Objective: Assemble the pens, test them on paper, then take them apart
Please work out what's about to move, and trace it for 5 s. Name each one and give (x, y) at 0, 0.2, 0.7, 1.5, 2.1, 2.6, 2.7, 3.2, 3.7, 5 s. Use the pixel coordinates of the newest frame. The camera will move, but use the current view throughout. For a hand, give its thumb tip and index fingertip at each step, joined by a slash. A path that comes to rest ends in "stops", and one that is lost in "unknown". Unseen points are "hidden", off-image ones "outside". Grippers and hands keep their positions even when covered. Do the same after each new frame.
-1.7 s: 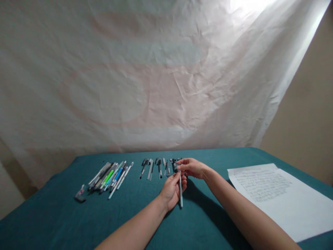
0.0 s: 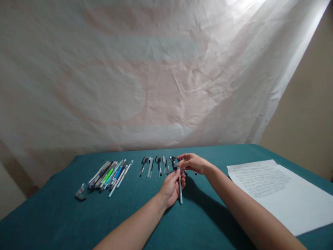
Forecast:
white pen: (181, 185) (181, 186) (181, 187) (181, 187) (181, 187) (181, 186) (181, 187) (182, 188) (182, 188) (180, 175)
thin ink refill: hidden hidden hidden hidden hidden hidden hidden (185, 160) (201, 165) hidden
left hand: (179, 171)/(182, 171) (180, 170)/(182, 171) (181, 172)/(185, 173) (182, 172)/(185, 174) (182, 172)/(185, 174) (180, 171)/(184, 173) (180, 171)/(184, 172) (183, 172)/(187, 175) (184, 173)/(188, 176) (173, 166)/(176, 164)
right hand: (179, 166)/(178, 159) (180, 165)/(177, 159) (185, 156)/(185, 151) (193, 161)/(193, 158) (192, 161)/(192, 159) (183, 164)/(183, 170) (181, 167)/(181, 171) (188, 150)/(185, 153) (196, 155)/(195, 158) (178, 171)/(179, 173)

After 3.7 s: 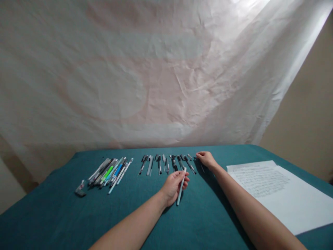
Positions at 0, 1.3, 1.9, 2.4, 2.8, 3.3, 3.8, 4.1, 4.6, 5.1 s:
white pen: (182, 187) (180, 174) (199, 164) stops
white pen: (125, 171) (125, 171) (126, 170) (126, 169) (126, 169) (152, 161) (168, 180) (170, 183) (171, 188) (174, 191)
left hand: (184, 172)/(188, 175) (174, 164)/(176, 163) (135, 160)/(134, 160) (130, 162)/(126, 162) (131, 163)/(127, 166) (156, 155)/(155, 159) (175, 164)/(177, 169) (176, 165)/(177, 169) (178, 169)/(181, 171) (179, 173)/(184, 174)
right hand: (196, 154)/(195, 157) (178, 170)/(179, 171) (198, 162)/(199, 164) (195, 161)/(197, 163) (195, 161)/(197, 163) (186, 152)/(186, 158) (173, 158)/(175, 164) (174, 159)/(176, 165) (182, 153)/(180, 155) (198, 156)/(199, 156)

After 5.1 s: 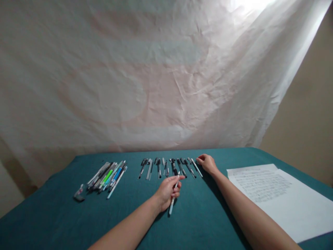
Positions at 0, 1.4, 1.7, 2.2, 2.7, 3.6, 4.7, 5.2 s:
white pen: (174, 196) (172, 191) (173, 191) (172, 187) stops
left hand: (179, 177)/(183, 178) (175, 173)/(178, 173) (175, 174)/(176, 173) (175, 173)/(176, 175) (174, 173)/(177, 173) (173, 171)/(176, 173) (174, 173)/(177, 176) (175, 173)/(178, 176)
right hand: (198, 159)/(199, 160) (182, 162)/(181, 164) (172, 169)/(174, 172) (174, 166)/(175, 167) (173, 166)/(175, 170) (174, 166)/(173, 169) (192, 157)/(191, 158) (202, 164)/(201, 166)

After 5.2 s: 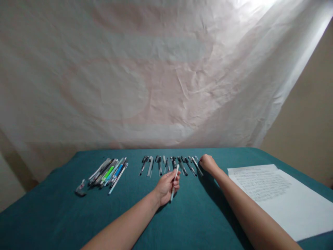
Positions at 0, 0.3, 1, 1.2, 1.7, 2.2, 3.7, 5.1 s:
white pen: (174, 183) (175, 183) (175, 184) (175, 184) (175, 183) (174, 183) (178, 184) (201, 160)
left hand: (176, 171)/(179, 173) (176, 171)/(179, 173) (176, 171)/(180, 174) (176, 170)/(179, 174) (176, 171)/(179, 173) (175, 170)/(178, 172) (181, 176)/(182, 174) (168, 166)/(169, 167)
right hand: (202, 163)/(201, 164) (201, 163)/(200, 164) (200, 163)/(200, 164) (200, 162)/(200, 164) (199, 162)/(200, 163) (176, 164)/(178, 169) (201, 158)/(200, 159) (203, 163)/(204, 166)

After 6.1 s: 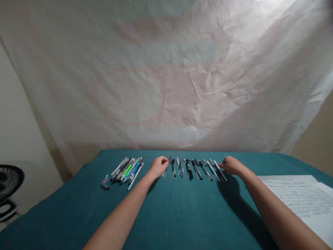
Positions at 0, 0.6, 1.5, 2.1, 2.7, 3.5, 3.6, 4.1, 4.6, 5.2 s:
white pen: (136, 176) (151, 178) (178, 181) (182, 186) (186, 193) (187, 195) (187, 195) (187, 192) (187, 190) (189, 186)
left hand: (168, 163)/(169, 162) (144, 166)/(144, 168) (188, 166)/(189, 171) (189, 168)/(193, 172) (192, 175)/(196, 176) (193, 177)/(197, 178) (193, 177)/(197, 178) (191, 175)/(195, 176) stops
right hand: (219, 166)/(225, 171) (216, 165)/(221, 170) (187, 161)/(187, 168) (188, 163)/(190, 170) (215, 156)/(214, 157) (219, 160)/(220, 162) (219, 160)/(219, 162) (214, 157)/(214, 161) (189, 167)/(192, 172) (191, 165)/(189, 170)

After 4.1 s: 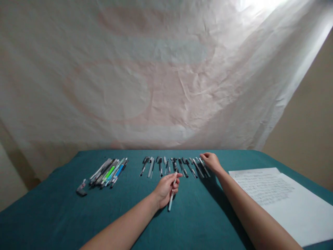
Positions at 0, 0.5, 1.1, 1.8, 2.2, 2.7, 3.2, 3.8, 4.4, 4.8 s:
right hand: (199, 156)/(199, 159) (175, 167)/(178, 172) (177, 165)/(175, 170) (177, 166)/(177, 169) (178, 167)/(176, 168) (177, 167)/(177, 169) (178, 166)/(175, 168) (181, 160)/(179, 160) (207, 162)/(206, 162) (207, 163)/(207, 164)

